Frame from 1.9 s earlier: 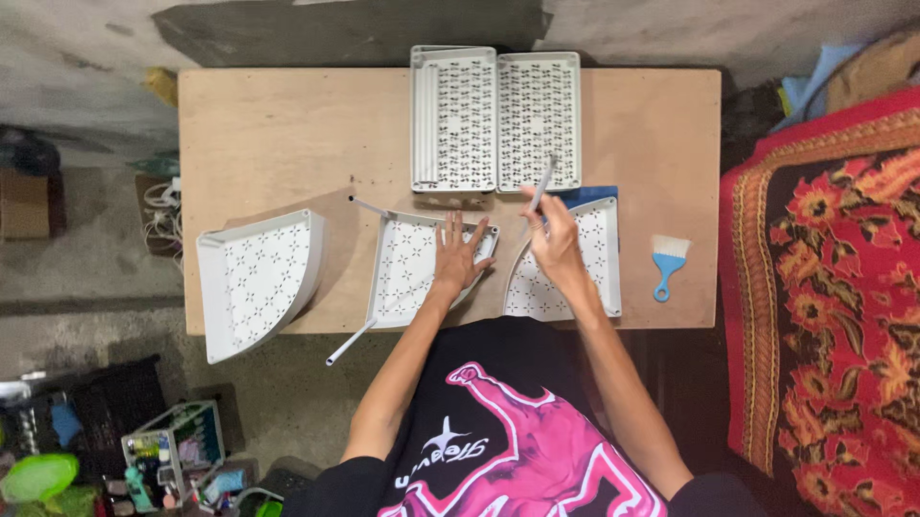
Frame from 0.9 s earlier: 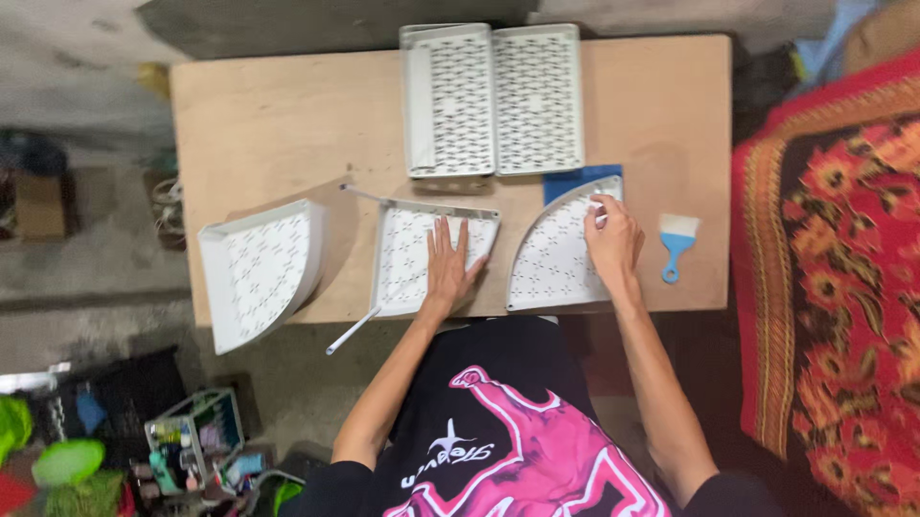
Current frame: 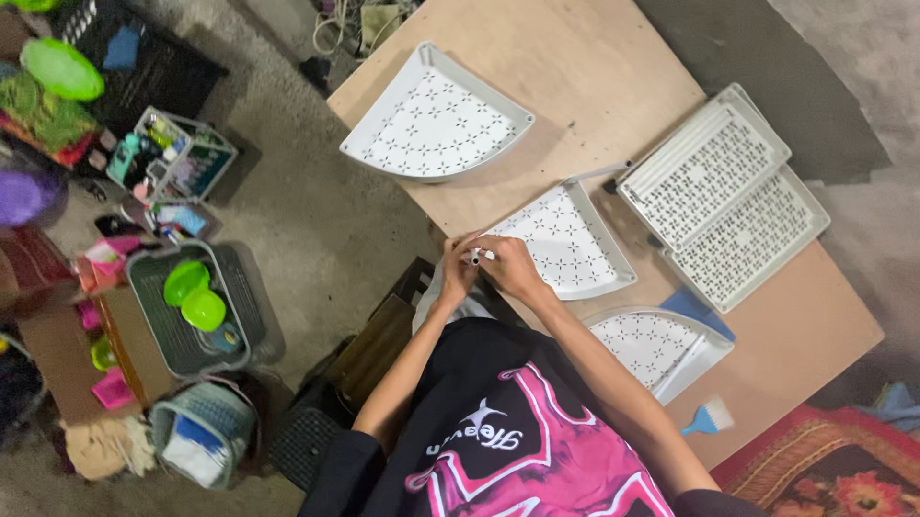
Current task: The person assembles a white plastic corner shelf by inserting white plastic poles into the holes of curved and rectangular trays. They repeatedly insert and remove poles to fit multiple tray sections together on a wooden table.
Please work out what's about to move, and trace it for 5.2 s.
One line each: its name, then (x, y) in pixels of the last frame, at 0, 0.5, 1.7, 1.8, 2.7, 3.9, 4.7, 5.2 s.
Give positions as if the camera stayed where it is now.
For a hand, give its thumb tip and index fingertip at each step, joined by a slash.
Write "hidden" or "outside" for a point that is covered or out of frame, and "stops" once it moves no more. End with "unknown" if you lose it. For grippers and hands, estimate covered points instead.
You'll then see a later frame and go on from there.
white plastic pole: (480, 254) (495, 206) (703, 368) (716, 378) stops
white plastic pole: (601, 171) (601, 171) (601, 171) (601, 171) (616, 183) (700, 373) (732, 387) (732, 387)
left hand: (473, 261)/(476, 233) (473, 257)/(469, 237) (594, 298)/(607, 268) (585, 280)/(594, 242) (547, 268)/(557, 197) (566, 274)/(573, 201) (554, 266)/(564, 193) (554, 268)/(565, 195)
right hand: (479, 258)/(470, 243) (485, 240)/(484, 207) (741, 372)/(754, 369) (736, 341)/(748, 335) (626, 185)/(624, 184) (708, 355)/(709, 357) outside outside

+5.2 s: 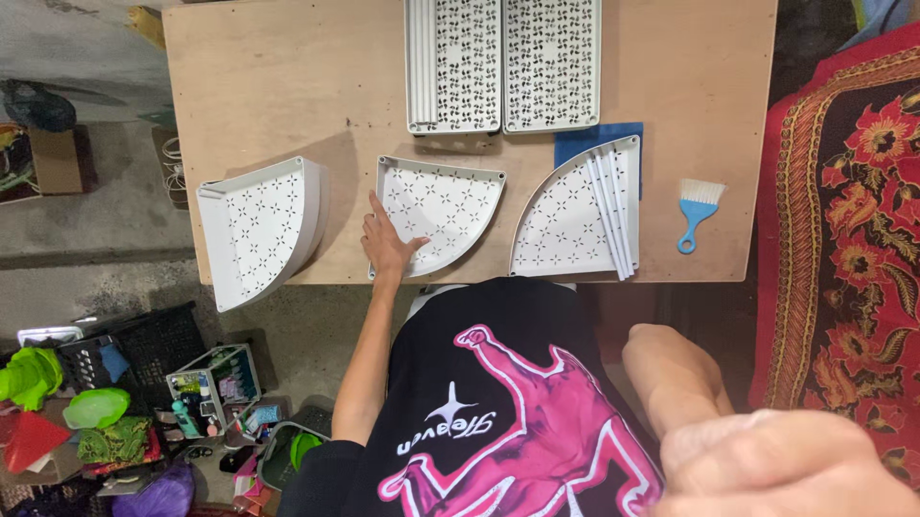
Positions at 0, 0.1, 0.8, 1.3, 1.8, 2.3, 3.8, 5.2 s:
white curved corner tray: (434, 210) (434, 210) (434, 210) (435, 202) (399, 221) (390, 248) (479, 212) (478, 206)
white curved corner tray: (581, 217) (581, 217) (581, 217) (584, 202) (549, 200) (501, 212) (504, 259) (504, 259)
stack of white rectangular trays with poles: (453, 57) (453, 57) (453, 57) (453, 57) (453, 57) (453, 57) (414, 43) (439, 25)
left hand: (428, 242)/(366, 192) (427, 242)/(366, 192) (394, 231)/(366, 209) (381, 236)/(376, 218) (330, 254)/(329, 236) (310, 274)/(312, 260) (410, 221)/(412, 202) (409, 218)/(408, 196)
right hand: (771, 440)/(775, 468) (742, 430)/(755, 462) (641, 195)/(659, 182) (649, 211)/(650, 195) (611, 173)/(607, 159) (539, 160)/(512, 143) (443, 84)/(457, 66) (477, 43)/(499, 26)

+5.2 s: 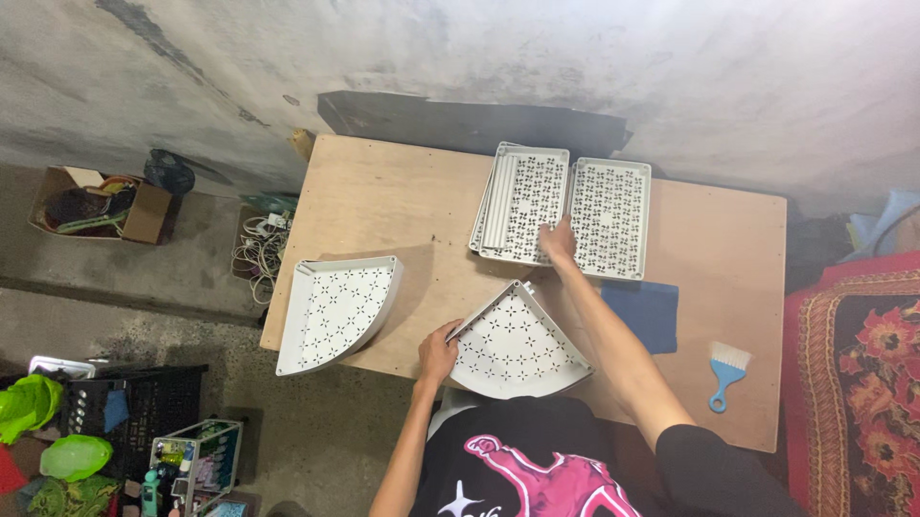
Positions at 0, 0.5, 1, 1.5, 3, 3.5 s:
white curved corner tray: (515, 345) (515, 345) (516, 344) (508, 348) (390, 205) (387, 226)
white curved corner tray: (553, 391) (553, 391) (553, 391) (553, 391) (398, 260) (391, 268)
left hand: (455, 339)/(460, 320) (456, 340)/(461, 320) (456, 338)/(460, 319) (443, 356)/(421, 342) (359, 241)/(352, 237) (367, 261)/(350, 266)
right hand: (544, 222)/(562, 215) (567, 227)/(567, 214) (557, 220)/(564, 213) (548, 304)/(555, 299) (442, 196)/(437, 171) (432, 204)/(422, 187)

